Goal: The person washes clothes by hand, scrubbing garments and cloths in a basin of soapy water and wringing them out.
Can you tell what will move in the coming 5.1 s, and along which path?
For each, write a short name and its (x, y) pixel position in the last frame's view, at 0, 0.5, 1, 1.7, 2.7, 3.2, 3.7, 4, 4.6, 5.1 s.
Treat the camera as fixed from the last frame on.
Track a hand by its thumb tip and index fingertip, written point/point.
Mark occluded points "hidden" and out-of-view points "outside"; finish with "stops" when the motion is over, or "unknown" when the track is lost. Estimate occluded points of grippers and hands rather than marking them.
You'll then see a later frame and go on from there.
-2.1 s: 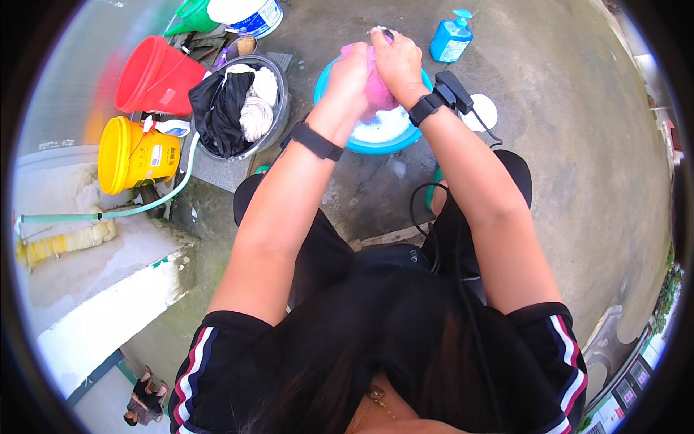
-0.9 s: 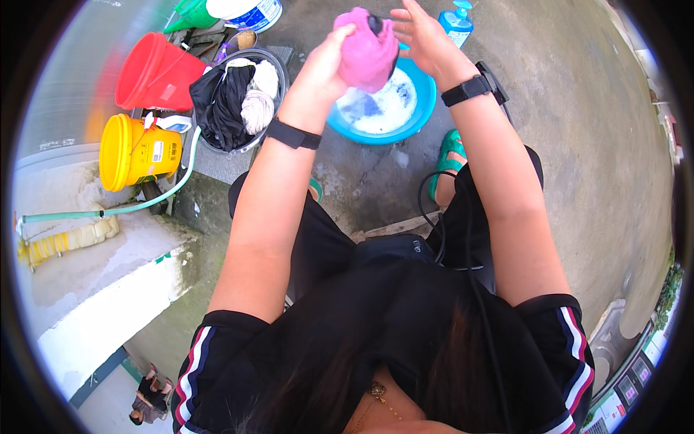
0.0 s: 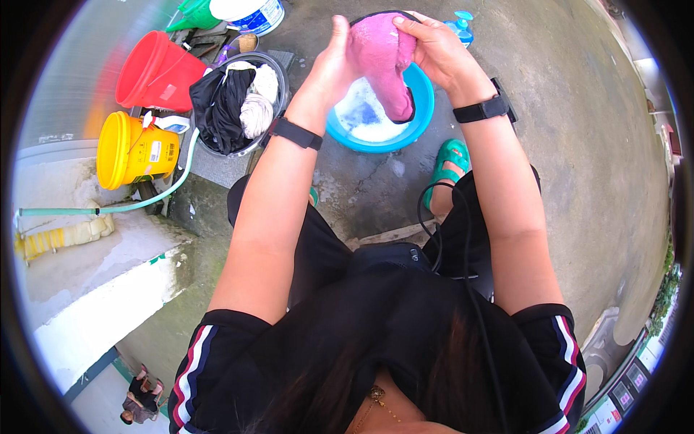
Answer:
pink cloth with dark trim: (383, 56) (371, 100) (355, 110) (365, 101) (352, 60) (356, 65) (372, 89) (381, 90) (355, 57) (334, 49)
left hand: (343, 21)/(372, 32) (358, 38)/(375, 47) (372, 55)/(376, 55) (371, 55)/(371, 51) (314, 26)/(320, 25) (363, 39)/(375, 42) (375, 51)/(377, 49) (374, 40)/(382, 46) (311, 7)/(337, 7) (262, 16)/(284, 5)
right hand: (400, 18)/(388, 13) (351, 44)/(365, 49) (350, 39)/(358, 47) (355, 34)/(361, 38) (366, 41)/(362, 38) (348, 40)/(357, 33) (383, 29)/(387, 21) (390, 35)/(393, 20) (380, 30)/(363, 33) (375, 58)/(359, 51)

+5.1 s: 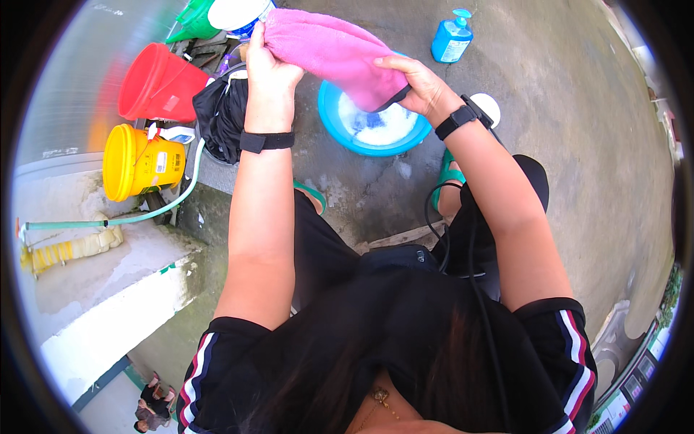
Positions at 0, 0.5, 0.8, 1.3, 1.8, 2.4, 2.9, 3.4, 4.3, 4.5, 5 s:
pink cloth with dark trim: (334, 54) (344, 59) (346, 59) (385, 85) (390, 86) (361, 34) (356, 43) (389, 84) (342, 65) (338, 63) (342, 66)
left hand: (260, 24)/(281, 12) (337, 38)/(369, 36) (356, 47)/(369, 51) (362, 29)/(371, 47) (379, 36)/(369, 46) (290, 16)/(305, 11) (302, 20)/(322, 13) (367, 30)/(385, 36) (302, 32)/(314, 31) (299, 39)/(310, 37) (302, 41)/(313, 40)
right hand: (376, 62)/(360, 55) (338, 57)/(343, 36) (333, 55)/(336, 31) (362, 30)/(356, 35) (374, 28)/(367, 36) (420, 18)/(401, 18) (402, 31)/(405, 21) (373, 47)/(377, 41) (481, 98)/(483, 103) (467, 130)/(470, 120) (477, 107)/(476, 109)

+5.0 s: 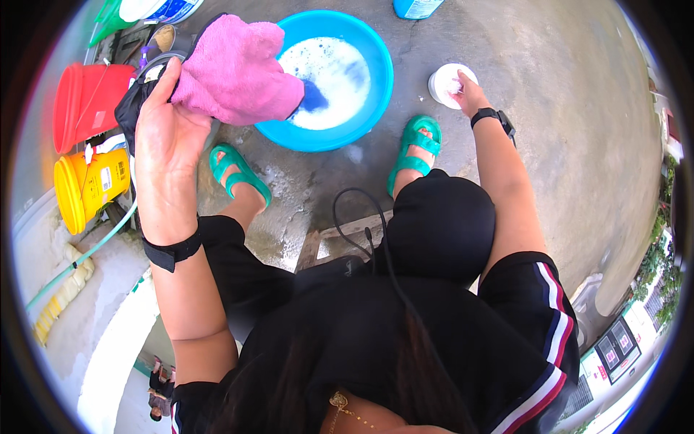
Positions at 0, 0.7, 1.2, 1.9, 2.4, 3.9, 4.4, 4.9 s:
pink cloth with dark trim: (239, 74) (268, 46) (277, 10) (238, 31) (235, 30) (261, 32) (300, 7) (254, 48)
left hand: (174, 60)/(192, 49) (214, 31)/(252, 8) (214, 23)/(261, 1) (187, 20)/outside (168, 32)/(196, 1) (239, 28)/(275, 23) (261, 32)/(295, 26) (233, 23)/(271, 15)
right hand: (452, 76)/(451, 76) outside unknown

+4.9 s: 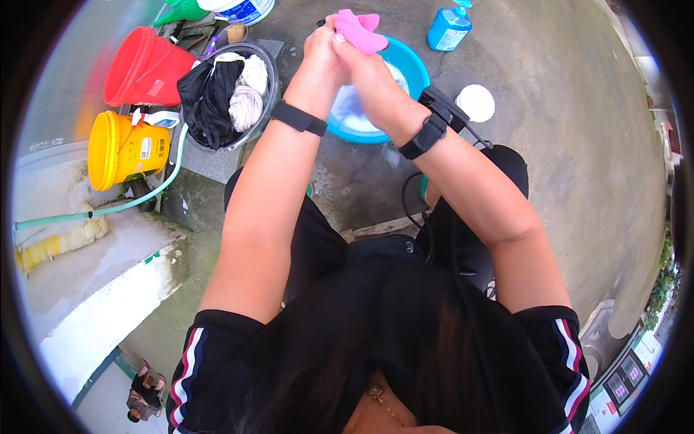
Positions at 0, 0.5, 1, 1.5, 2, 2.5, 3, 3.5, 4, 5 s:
pink cloth with dark trim: (359, 33) (392, 21) (387, 27) (387, 17) (372, 35) (367, 58) (357, 49) (379, 78) (360, 94) (356, 95)
left hand: (343, 14)/(366, 19) (369, 30)/(380, 35) (329, 6)/outside (343, 12)/(358, 13) (306, 12)/(314, 7) (344, 50)/(320, 22) (325, 14)/(348, 24) (361, 30)/(367, 37) (372, 44)/(364, 50) (366, 36)/(372, 43)
right hand: (345, 30)/(333, 29) (381, 13)/(365, 28) outside outside (441, 17)/outside (394, 48)/(389, 49) (367, 37)/(363, 24) (359, 28)/(367, 36) (357, 29)/(364, 32) (368, 33)/(366, 34)

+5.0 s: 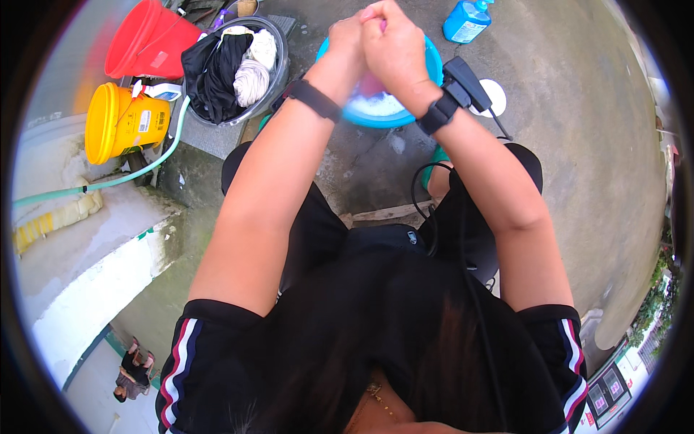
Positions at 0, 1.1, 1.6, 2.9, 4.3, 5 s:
pink cloth with dark trim: (372, 76) (389, 54) (369, 84) (362, 93) hidden (381, 105)
dark blue cloth: (373, 87) (373, 87) (373, 87) (362, 75) (379, 73) (383, 68)
left hand: (387, 17)/(392, 25) (349, 55)/(352, 43) (363, 77)/(354, 81) (352, 71)/(373, 76) (365, 67)/(375, 74) (373, 82)/(358, 85)
right hand: (393, 13)/(389, 14) (425, 44)/(414, 31) (381, 85)/(380, 72) (359, 90)/(357, 85) (371, 65)/(373, 75) (384, 90)/(387, 81)

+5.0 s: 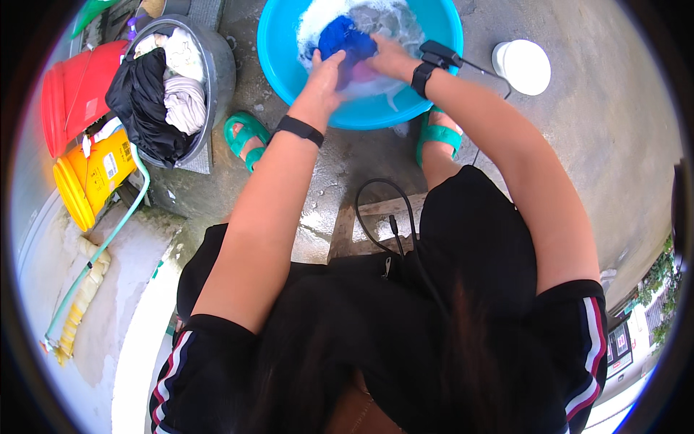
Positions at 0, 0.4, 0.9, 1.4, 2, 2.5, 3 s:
pink cloth with dark trim: (361, 74) (348, 95) (368, 38) (361, 44) (351, 28) (357, 52) hidden
dark blue cloth: (345, 41) (322, 42) (324, 26) (321, 71) stops
left hand: (340, 52)/(323, 52) (340, 49)/(346, 49) (321, 48)/(318, 40) (359, 48)/(354, 33) (345, 9)/(340, 7) (268, 2)/outside outside
right hand: (362, 51)/(364, 35) (319, 62)/(335, 44) (386, 32)/(381, 23) (356, 31)/(357, 27) outside outside outside

